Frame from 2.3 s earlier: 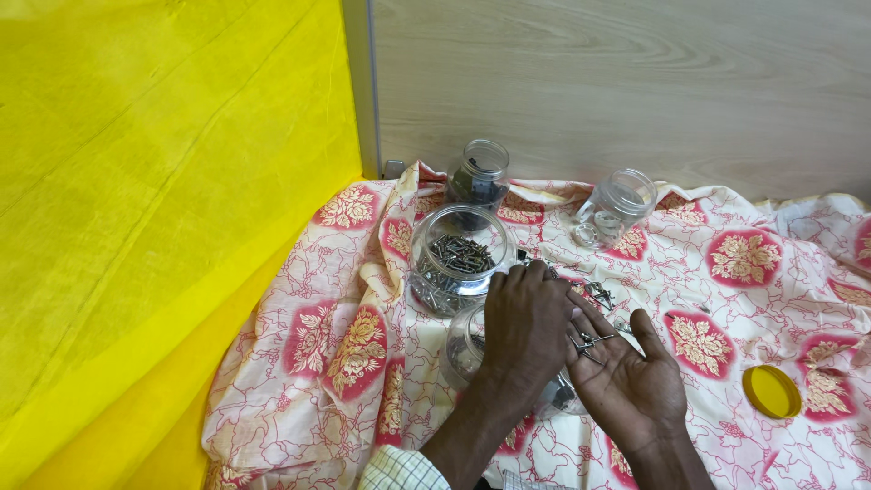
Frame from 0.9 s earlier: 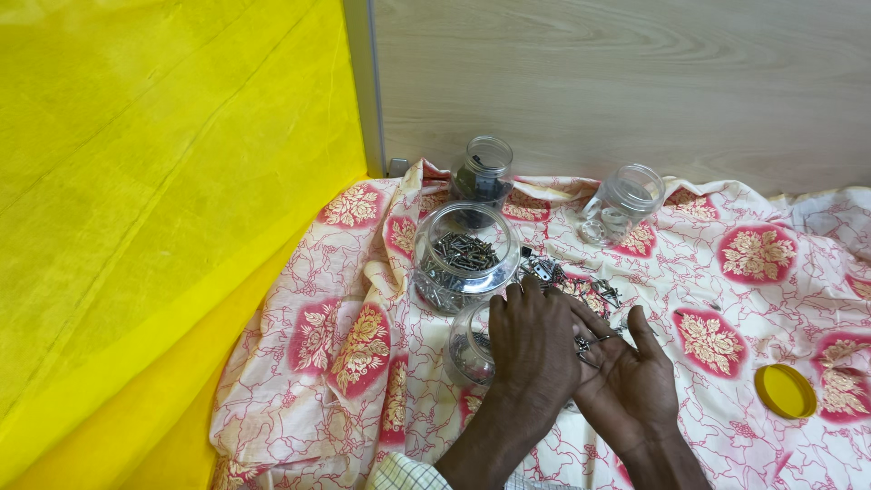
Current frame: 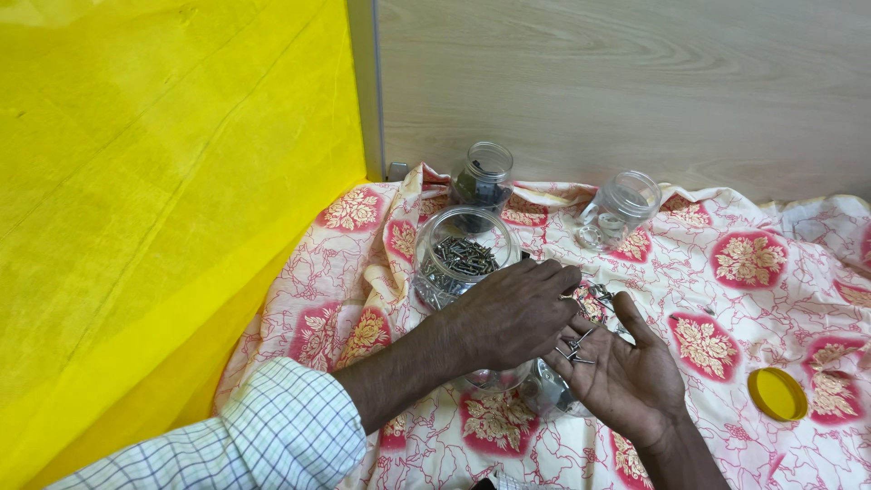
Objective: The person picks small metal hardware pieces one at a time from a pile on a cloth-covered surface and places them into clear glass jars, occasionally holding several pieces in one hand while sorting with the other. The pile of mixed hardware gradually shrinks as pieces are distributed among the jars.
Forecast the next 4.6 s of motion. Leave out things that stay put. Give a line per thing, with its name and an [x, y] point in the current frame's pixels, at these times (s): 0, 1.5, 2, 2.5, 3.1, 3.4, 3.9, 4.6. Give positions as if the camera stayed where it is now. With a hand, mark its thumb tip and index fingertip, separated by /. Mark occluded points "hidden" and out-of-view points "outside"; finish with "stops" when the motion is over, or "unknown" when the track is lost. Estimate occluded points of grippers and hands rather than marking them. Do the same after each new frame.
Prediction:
handful of metal screws: [577, 348] [588, 340] [582, 343] [584, 345] [566, 331] [556, 324] [540, 311] hidden
left hand: [555, 337]/[557, 316] [570, 359]/[564, 338] [552, 350]/[549, 332] [511, 335]/[494, 326] [502, 291]/[572, 281] [517, 287]/[571, 273] [521, 262]/[563, 260] [670, 297]/[660, 305]
right hand: [619, 295]/[555, 293] [660, 308]/[566, 294] [645, 311]/[555, 298] [601, 317]/[575, 317] [529, 320]/[520, 317] [543, 329]/[529, 316] [597, 300]/[599, 278] [632, 287]/[596, 277]

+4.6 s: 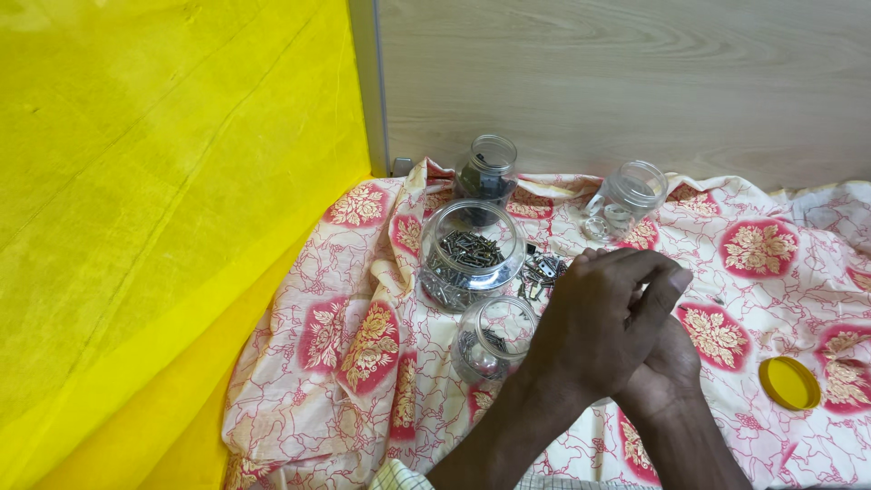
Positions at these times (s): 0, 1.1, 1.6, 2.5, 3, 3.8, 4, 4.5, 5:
handful of metal screws: hidden [592, 343] [587, 375] [617, 297] [626, 282] [591, 322] [589, 319] [598, 323] [598, 328]
left hand: [677, 283]/[667, 292] [580, 324]/[583, 306] [540, 249]/[532, 243] [510, 245]/[517, 240] [478, 257]/[486, 251] [604, 291]/[599, 277] [596, 295]/[593, 276] [601, 298]/[603, 281] [588, 295]/[591, 284]
right hand: [639, 276]/[603, 266] [605, 302]/[570, 286] [585, 343]/[561, 324] [644, 289]/[603, 266] [640, 264]/[607, 246] [598, 297]/[587, 297] [605, 294]/[579, 284] [607, 290]/[588, 284] [599, 291]/[581, 290]

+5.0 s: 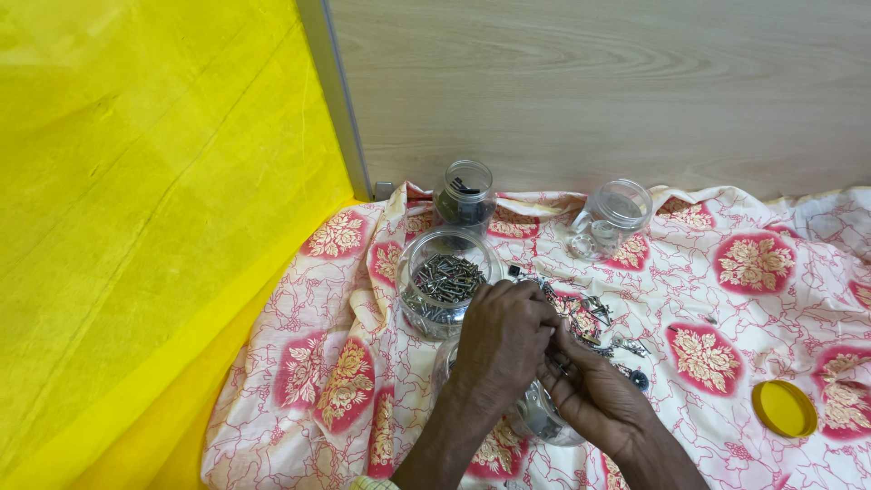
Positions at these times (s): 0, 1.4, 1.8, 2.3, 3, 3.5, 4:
handful of metal screws: [566, 366] [600, 339] [610, 355] [595, 352] [592, 340] [588, 348] [583, 367]
left hand: [550, 335]/[554, 323] [481, 271]/[472, 259] [587, 335]/[590, 316] [571, 342]/[568, 328] [522, 321]/[506, 319] [493, 382]/[484, 352] [540, 356]/[535, 338]
right hand: [566, 327]/[549, 325] [640, 305]/[576, 299] [667, 315]/[587, 306] [644, 311]/[574, 306] [633, 318]/[557, 297] [635, 319]/[556, 302] [634, 338]/[556, 335]

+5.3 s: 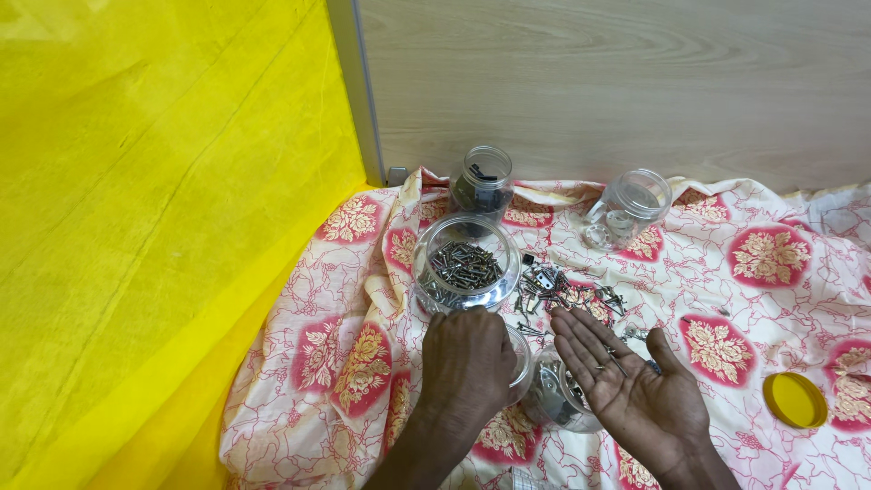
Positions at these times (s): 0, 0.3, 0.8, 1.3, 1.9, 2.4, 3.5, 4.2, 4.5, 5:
left hand: [501, 348]/[495, 352] [525, 363]/[517, 347] [575, 373]/[575, 352] [571, 349]/[566, 338] [498, 261]/[487, 246] [595, 332]/[590, 319] [491, 253]/[487, 254] [594, 320]/[594, 303] [603, 358]/[602, 338] [612, 371]/[598, 353]
right hand: [655, 325]/[571, 310] [653, 323]/[569, 310] [653, 326]/[577, 324] [634, 321]/[569, 317] [620, 322]/[574, 316] [669, 322]/[603, 321] [611, 333]/[577, 328] [627, 317]/[579, 316] [657, 324]/[591, 332] [656, 318]/[574, 333]

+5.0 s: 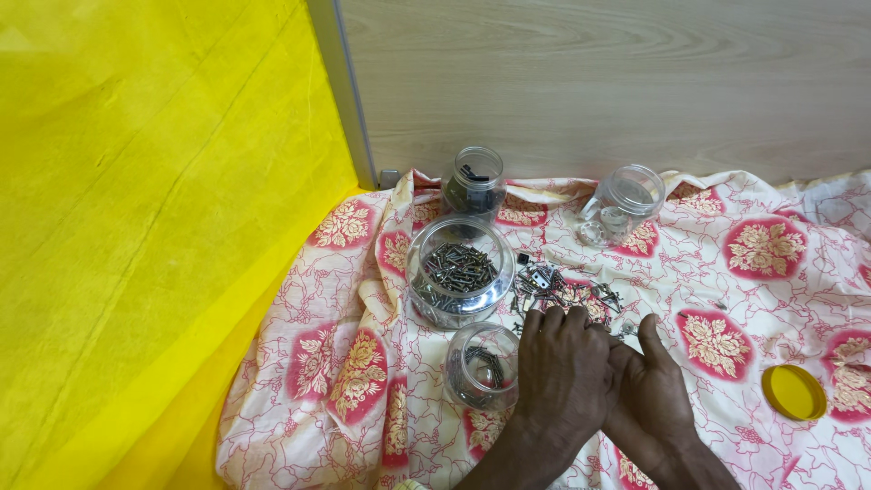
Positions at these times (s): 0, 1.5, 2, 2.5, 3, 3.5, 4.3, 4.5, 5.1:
handful of mixed metal hardware: hidden hidden hidden hidden hidden hidden [579, 321] [585, 322] [629, 293]
left hand: [606, 370]/[591, 352] [457, 282]/[451, 269] [484, 310]/[484, 305] [500, 324]/[500, 322] [497, 325]/[499, 322] [494, 326]/[501, 321] [492, 325]/[502, 321] [491, 328]/[501, 321] [502, 329]/[501, 320]
right hand: [650, 315]/[568, 332] [515, 358]/[502, 343] [501, 374]/[485, 361] [626, 321]/[633, 298] [592, 341]/[593, 316] [563, 322]/[572, 283] [578, 342]/[573, 313] [582, 333]/[581, 317] [644, 283]/[630, 274]

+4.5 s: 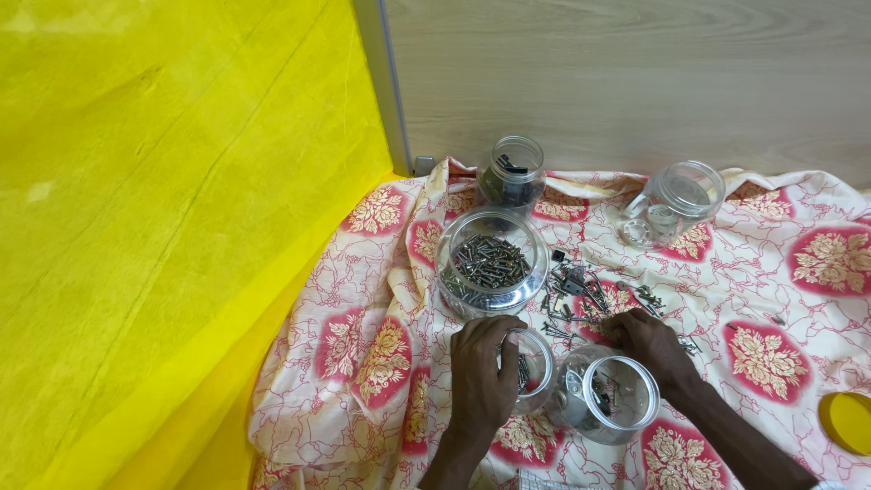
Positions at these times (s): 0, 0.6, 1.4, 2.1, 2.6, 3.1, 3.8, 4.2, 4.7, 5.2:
handful of mixed metal hardware: [616, 331] [668, 304] [674, 287] [659, 333] [658, 345] [668, 346] [681, 363] [708, 383] [666, 391] [657, 388]
left hand: [511, 334]/[522, 328] [522, 336]/[522, 326] [631, 313]/[631, 303] [653, 315]/[642, 301] [654, 335]/[648, 327] [660, 335]/[665, 325] [655, 339]/[658, 328] [615, 397]/[618, 381] [656, 393]/[644, 375] [642, 385]/[620, 380]
right hand: [613, 342]/[612, 325] [686, 294]/[671, 284] [693, 282]/[668, 248] [680, 321]/[646, 301] [680, 331]/[648, 312] [685, 336]/[656, 310] [707, 351]/[671, 318] [739, 373]/[701, 322] [695, 379]/[649, 362] [689, 373]/[616, 351]

